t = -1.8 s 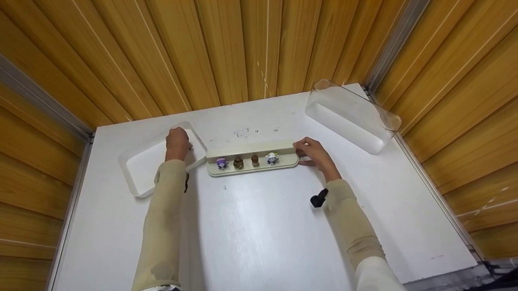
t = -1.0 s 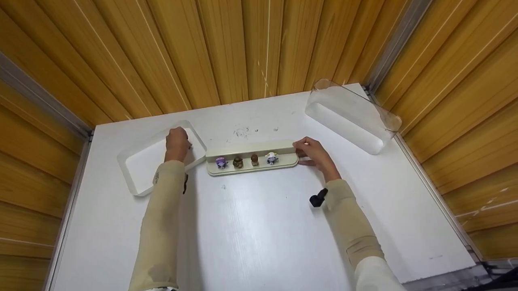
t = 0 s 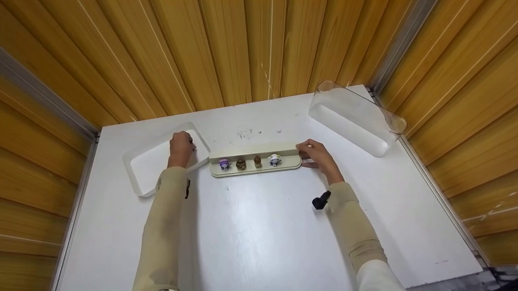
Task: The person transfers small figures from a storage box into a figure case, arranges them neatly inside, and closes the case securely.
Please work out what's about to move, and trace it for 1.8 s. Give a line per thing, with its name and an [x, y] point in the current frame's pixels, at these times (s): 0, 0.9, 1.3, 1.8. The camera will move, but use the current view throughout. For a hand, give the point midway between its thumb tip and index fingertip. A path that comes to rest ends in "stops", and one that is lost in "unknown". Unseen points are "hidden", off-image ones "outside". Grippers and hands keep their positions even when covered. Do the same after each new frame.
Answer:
small dark figure with red bow: [193, 146] [194, 142] [209, 142] [220, 144]
left hand: [197, 148] [199, 145] [216, 143] [227, 145]

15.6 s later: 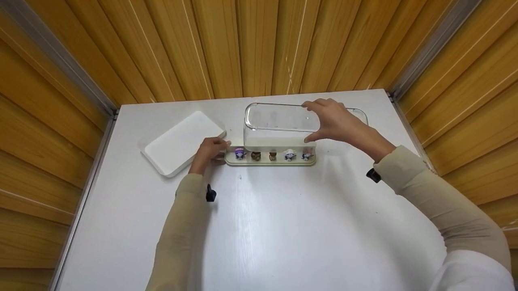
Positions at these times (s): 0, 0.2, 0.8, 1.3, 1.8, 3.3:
clear plastic case cover: [303, 128] [296, 130] [284, 135] [280, 138] [279, 139] [274, 142]
left hand: [233, 147] [233, 147] [231, 148] [226, 146] [220, 147] [219, 151]
right hand: [308, 127] [301, 129] [289, 133] [283, 134] [283, 136] [275, 139]

